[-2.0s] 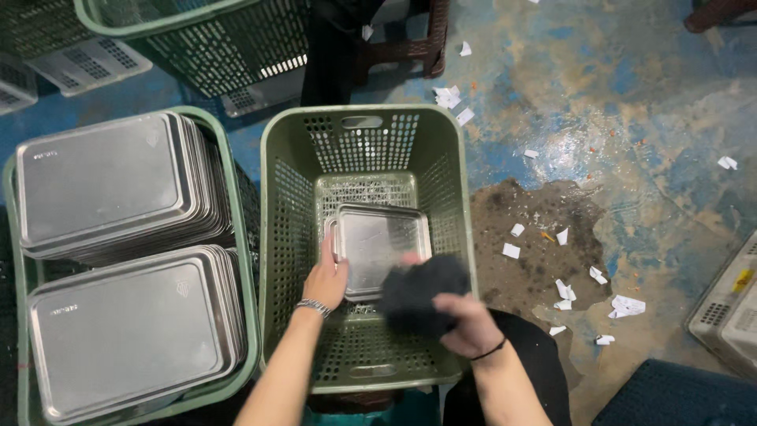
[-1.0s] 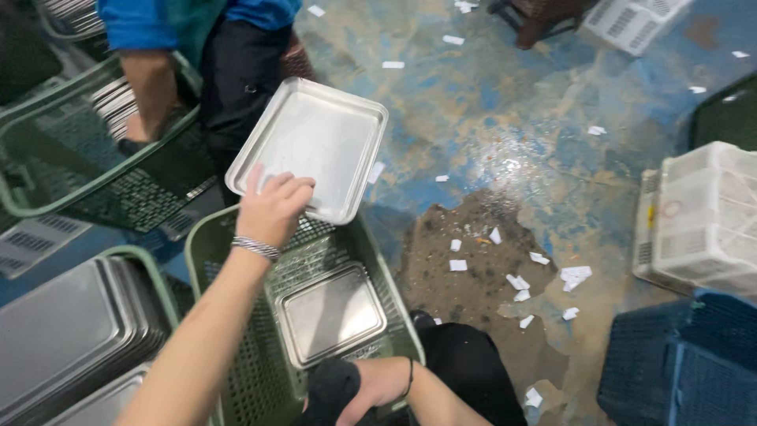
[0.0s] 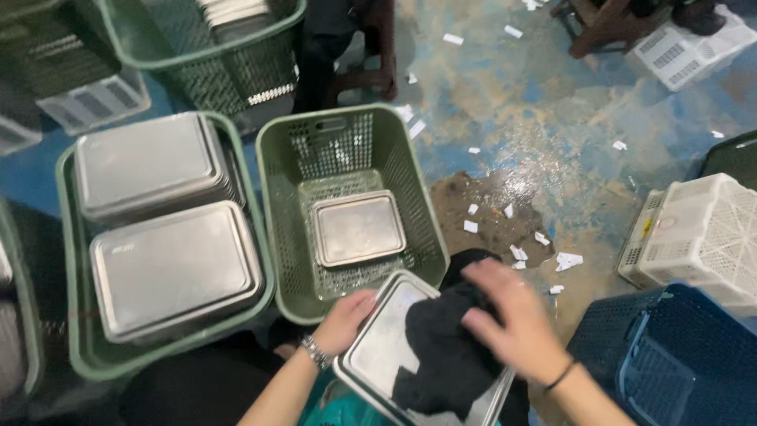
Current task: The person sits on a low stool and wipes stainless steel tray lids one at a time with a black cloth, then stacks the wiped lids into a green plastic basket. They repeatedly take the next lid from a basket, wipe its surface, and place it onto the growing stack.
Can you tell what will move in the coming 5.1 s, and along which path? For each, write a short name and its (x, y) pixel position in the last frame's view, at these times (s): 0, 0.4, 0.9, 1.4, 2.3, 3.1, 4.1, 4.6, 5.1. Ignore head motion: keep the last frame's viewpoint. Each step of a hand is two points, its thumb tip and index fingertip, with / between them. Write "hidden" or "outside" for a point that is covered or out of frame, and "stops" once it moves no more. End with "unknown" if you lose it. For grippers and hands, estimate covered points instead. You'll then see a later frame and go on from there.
black cloth: (447, 349) (407, 351) (411, 323) (475, 362) (362, 357) (456, 413) (406, 343) (449, 398) (388, 337)
stainless steel tray lid: (423, 355) (430, 371) (428, 382) (435, 366) (395, 383) (402, 384) (404, 385) (403, 383) (411, 388)
left hand: (374, 296)/(387, 294) (374, 305)/(391, 295) (390, 311)/(404, 298) (363, 291)/(390, 279) (344, 280)/(382, 282) (354, 297)/(386, 290) (346, 292)/(384, 289) (352, 300)/(385, 291) (337, 285)/(391, 287)
right hand: (467, 320)/(468, 273) (396, 376)/(364, 336) (411, 280)/(418, 264) (482, 362)/(487, 334) (386, 378)/(370, 370) (462, 379)/(454, 367) (415, 326)/(401, 304) (467, 399)/(471, 382) (395, 356)/(389, 324)

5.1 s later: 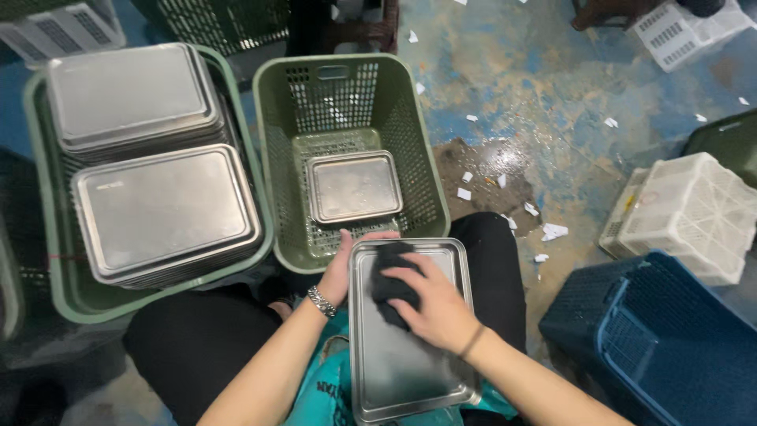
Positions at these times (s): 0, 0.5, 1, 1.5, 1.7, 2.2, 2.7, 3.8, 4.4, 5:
black cloth: (393, 282) (359, 355) (358, 269) (390, 322) (366, 315) (454, 373) (353, 280) (578, 241) (483, 364) (445, 344)
stainless steel tray lid: (414, 330) (405, 326) (409, 326) (409, 325) (409, 326) (407, 328) (404, 332) (400, 292) (422, 331) (413, 331)
left hand: (343, 228)/(396, 235) (344, 222)/(387, 234) (333, 221)/(389, 233) (344, 218)/(394, 234) (357, 226)/(395, 235) (366, 232)/(393, 235) (354, 231)/(383, 241) (343, 193)/(367, 215) (380, 243)/(386, 258) (382, 251)/(382, 263)
right hand: (399, 300)/(394, 268) (378, 356)/(352, 340) (366, 286)/(352, 258) (392, 366)/(366, 364) (384, 320)/(362, 308) (471, 377)/(449, 360) (370, 303)/(358, 283) (583, 236)/(589, 212) (471, 331)/(466, 318) (436, 304)/(441, 288)

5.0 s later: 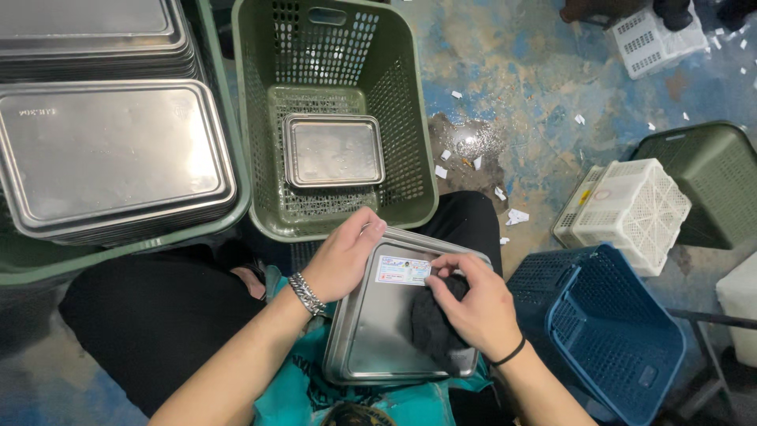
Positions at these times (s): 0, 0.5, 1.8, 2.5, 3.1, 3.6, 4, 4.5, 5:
black cloth: (438, 322) (433, 315) (397, 356) (562, 274) (376, 327) (422, 227) (376, 245) (366, 240) (370, 248)
stainless steel tray lid: (406, 308) (403, 308) (410, 315) (406, 309) (400, 311) (221, 215) (84, 148) (106, 149) (106, 149)
left hand: (381, 222)/(376, 234) (385, 225)/(380, 233) (391, 236)/(384, 243) (367, 212)/(374, 228) (351, 217)/(365, 236) (40, 115)/(71, 115) (182, 172)/(157, 134) (219, 87)/(187, 59) (389, 178)/(381, 159)
right hand: (432, 281)/(437, 266) (428, 269)/(435, 264) (403, 305)/(399, 316) (587, 248)/(570, 254) (335, 389)/(296, 374) (428, 213)/(430, 200) (377, 241)/(376, 228) (373, 242)/(372, 232) (370, 238)/(368, 231)

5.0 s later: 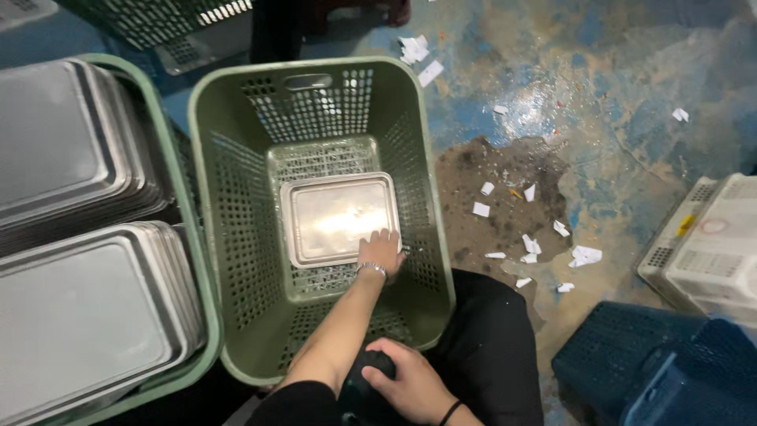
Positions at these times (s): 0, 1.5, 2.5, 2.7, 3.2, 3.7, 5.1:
black cloth: (367, 385) (374, 386) outside outside outside outside outside
stainless steel tray lid: (342, 219) (427, 109) (408, 416) (420, 425) outside outside outside
left hand: (406, 252)/(396, 227) (413, 189)/(436, 176) (347, 372)/(365, 365) (354, 380)/(371, 365) (351, 386)/(370, 363) (328, 406)/(346, 377) (300, 402)/(347, 379)
right hand: (367, 373)/(368, 355) (361, 389)/(363, 356) outside outside outside/(471, 422) outside/(509, 410) outside

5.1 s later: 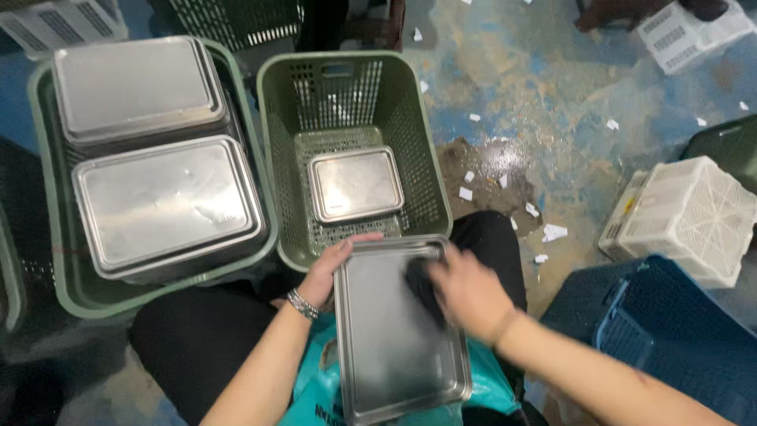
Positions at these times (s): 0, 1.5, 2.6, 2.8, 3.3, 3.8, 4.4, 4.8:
black cloth: (426, 288) (406, 262) (405, 277) (462, 349) (450, 281) (384, 308) (389, 350) (522, 273)
stainless steel tray lid: (402, 329) (421, 326) (425, 332) (424, 331) (429, 332) (422, 329) (424, 322) (421, 280)
left hand: (352, 240)/(381, 238) (359, 225)/(398, 235) (357, 241)/(368, 250) (361, 244)/(371, 253) (365, 248)/(380, 249) (372, 236)/(386, 238) (373, 238)/(383, 239) (342, 211)/(338, 198)
right hand: (441, 298)/(430, 275) (409, 265)/(402, 247) (415, 269)/(407, 255) (473, 347)/(459, 338) (459, 269)/(454, 258) (387, 285)/(380, 277) (392, 322)/(394, 308) (537, 263)/(536, 246)

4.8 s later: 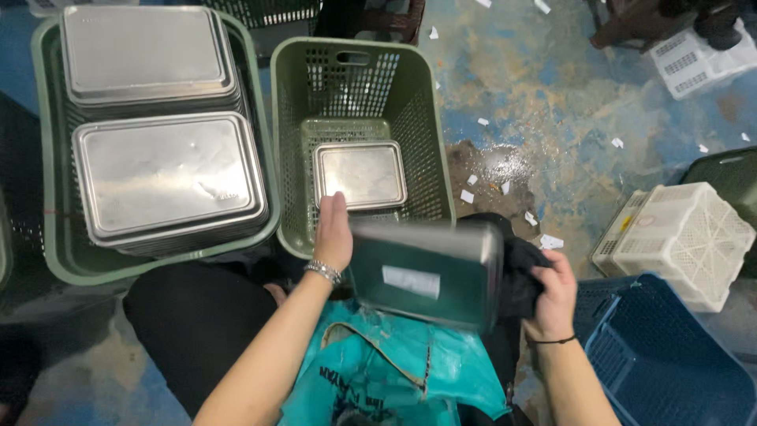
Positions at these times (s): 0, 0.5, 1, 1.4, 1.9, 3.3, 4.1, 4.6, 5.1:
black cloth: (520, 278) (510, 368) (448, 387) (442, 398) (452, 403) (454, 406) (456, 408) stops
stainless steel tray lid: (420, 276) (416, 289) (420, 319) (448, 328) (463, 328) (462, 323) stops
left hand: (348, 199)/(344, 185) (361, 212)/(366, 216) (377, 251)/(380, 244) (400, 294)/(410, 271) (417, 314)/(422, 293) (415, 308)/(422, 292) stops
right hand: (536, 270)/(537, 253) (512, 321)/(503, 331) (439, 353)/(449, 360) (436, 349)/(439, 379) (450, 361)/(443, 391) (453, 356)/(441, 387) (457, 359)/(441, 386) (456, 356)/(446, 387) (459, 354)/(448, 385)

